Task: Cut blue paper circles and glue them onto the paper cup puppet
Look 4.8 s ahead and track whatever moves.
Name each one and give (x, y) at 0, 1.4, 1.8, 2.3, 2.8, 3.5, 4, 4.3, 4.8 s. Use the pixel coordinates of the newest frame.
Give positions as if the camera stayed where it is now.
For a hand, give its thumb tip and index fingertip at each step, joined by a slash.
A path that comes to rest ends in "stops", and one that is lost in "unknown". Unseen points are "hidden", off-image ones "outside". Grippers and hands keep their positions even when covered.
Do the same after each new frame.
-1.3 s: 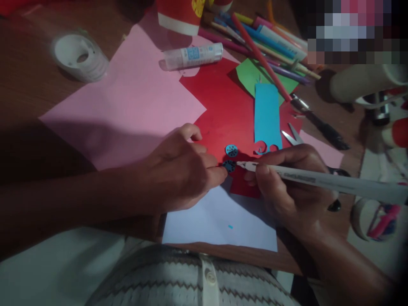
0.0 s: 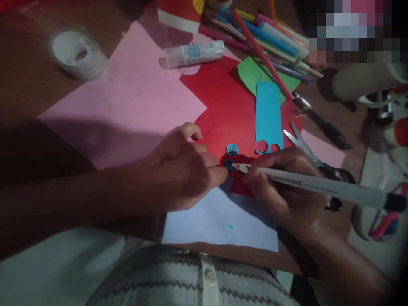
right hand: (248, 173)/(254, 172) (245, 176)/(254, 174) (245, 174)/(254, 175) (253, 173)/(258, 175) (246, 177)/(254, 177) (251, 177)/(259, 178) (249, 176)/(256, 176) (257, 174)/(261, 176) (255, 177)/(261, 177)

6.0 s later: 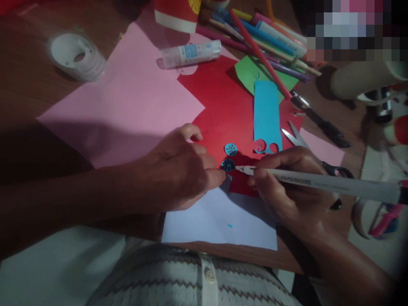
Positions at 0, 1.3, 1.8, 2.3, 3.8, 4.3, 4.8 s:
white marker pen: (321, 182) (319, 183) (311, 202) (317, 190) (378, 179) (370, 166) (395, 162)
black marker cap: hidden hidden hidden hidden (200, 167) (189, 136) (196, 128)
left hand: (201, 174)/(211, 180) (200, 173)/(212, 179) (203, 173)/(209, 180) (201, 174)/(212, 180) (205, 164)/(223, 172) (214, 147)/(222, 142) (196, 89)/(202, 102)
right hand: (256, 171)/(260, 175) (252, 173)/(258, 173) (243, 177)/(251, 179) (248, 177)/(256, 175) (312, 154)/(320, 150) (331, 136)/(342, 120) (405, 140)/(349, 121)

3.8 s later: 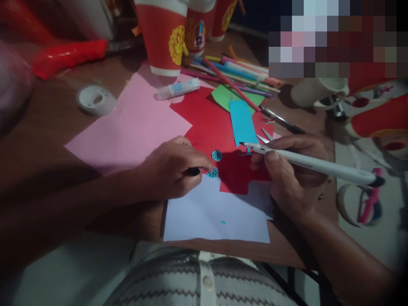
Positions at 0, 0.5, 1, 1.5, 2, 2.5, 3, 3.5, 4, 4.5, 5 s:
white marker pen: (309, 163) (318, 157) (330, 152) (281, 147) (271, 162) (260, 172) (250, 177) (247, 178) (249, 183) (245, 191) (291, 142)
black marker cap: (192, 172) (178, 149) (183, 141) (187, 133) (199, 153) (201, 164) (199, 169) (200, 171) (202, 177) (218, 149) (234, 122)
left hand: (196, 169)/(211, 174) (196, 153)/(203, 149) (178, 117)/(185, 124) (198, 141)/(204, 132) (204, 164)/(213, 152) (207, 177)/(217, 163) (206, 183)/(212, 172) (208, 182)/(209, 174) (209, 186)/(211, 183) (204, 169)/(213, 166) (199, 144)/(208, 131)
right hand: (269, 152)/(274, 148) (283, 138)/(288, 126) (317, 136)/(290, 126) (285, 144)/(273, 142) (270, 160)/(261, 165) (258, 172)/(251, 172) (243, 181)/(240, 177) (241, 181)/(238, 180) (242, 181)/(238, 186) (239, 191)/(237, 192) (281, 143)/(272, 144)

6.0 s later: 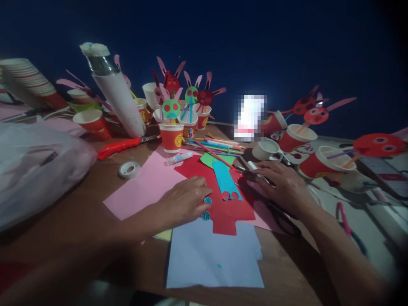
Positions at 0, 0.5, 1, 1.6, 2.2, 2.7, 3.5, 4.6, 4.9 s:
small blue paper circle: (208, 201) (208, 201) (209, 201) (208, 201) (208, 204) (208, 203) (215, 198) (217, 205) (218, 206)
left hand: (210, 203)/(210, 200) (208, 202)/(212, 199) (206, 199)/(211, 197) (205, 200)/(207, 201) (207, 196)/(205, 203) (205, 198)/(205, 203) (211, 197)/(213, 199) (205, 213)/(206, 215) (205, 213)/(204, 217)
right hand: (255, 179)/(252, 173) (228, 200)/(222, 197) (222, 201)/(219, 201) (221, 201)/(217, 201) (221, 200)/(218, 200) (221, 200)/(217, 201) (224, 201)/(221, 200) (225, 208)/(220, 205) (225, 207)/(220, 204)

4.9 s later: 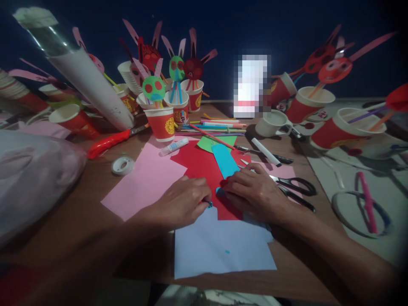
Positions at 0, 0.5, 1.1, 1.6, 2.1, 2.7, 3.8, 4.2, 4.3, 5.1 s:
white marker pen: (266, 151) (266, 151) (266, 151) (266, 151) (266, 151) (266, 151) (262, 146) (249, 154) (250, 154) (241, 156)
black marker cap: (249, 136) (249, 136) (249, 136) (249, 136) (249, 136) (249, 136) (244, 137) (229, 146) (230, 145) (226, 147)
small blue paper circle: (209, 203) (217, 199) (217, 196) (214, 194) (212, 192) stops
white glue stick: (174, 146) (174, 146) (174, 146) (174, 146) (174, 146) (174, 146) (174, 146) (174, 146) (174, 146) (185, 149)
clear glue stick cap: (163, 151) (163, 151) (163, 151) (163, 151) (163, 151) (163, 151) (163, 151) (163, 151) (163, 151) (172, 157)
left hand: (207, 202)/(206, 205) (211, 201)/(211, 203) (214, 197)/(214, 199) (208, 190)/(210, 193) (211, 197)/(212, 198) (206, 191)/(209, 196) (196, 196)/(203, 201) (193, 194)/(201, 198) (186, 185)/(194, 186) (173, 154)/(177, 152)
right hand: (228, 193)/(222, 190) (223, 202)/(222, 200) (224, 197)/(222, 198) (228, 187)/(226, 188) (228, 186)/(227, 188) (246, 167)/(243, 169) (265, 150)/(267, 149) (255, 160)/(251, 159) (254, 160)/(250, 158) (250, 163)/(247, 158)

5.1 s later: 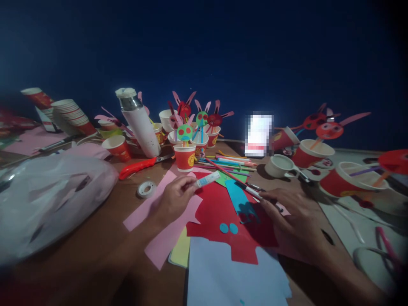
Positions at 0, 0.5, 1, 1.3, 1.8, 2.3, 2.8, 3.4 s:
white marker pen: (255, 195) (266, 198) stops
white glue stick: (204, 181) (246, 221) (235, 240) (235, 242) (234, 235) (252, 236) (240, 248) (234, 228)
clear glue stick cap: (193, 187) (238, 239) hidden hidden hidden (241, 251) (218, 236) hidden
left hand: (196, 185)/(198, 183) (234, 232)/(233, 232) (232, 247)/(238, 231) (230, 248)/(236, 233) (228, 237)/(232, 226) (230, 247)/(230, 239) (218, 230)/(219, 226) (229, 236)/(227, 227)
right hand: (264, 202)/(260, 197) (250, 229)/(236, 220) (240, 253)/(237, 247) (241, 257)/(239, 251) (244, 250)/(237, 241) (261, 237)/(248, 232) (244, 255)/(240, 257) (239, 242)/(231, 230)

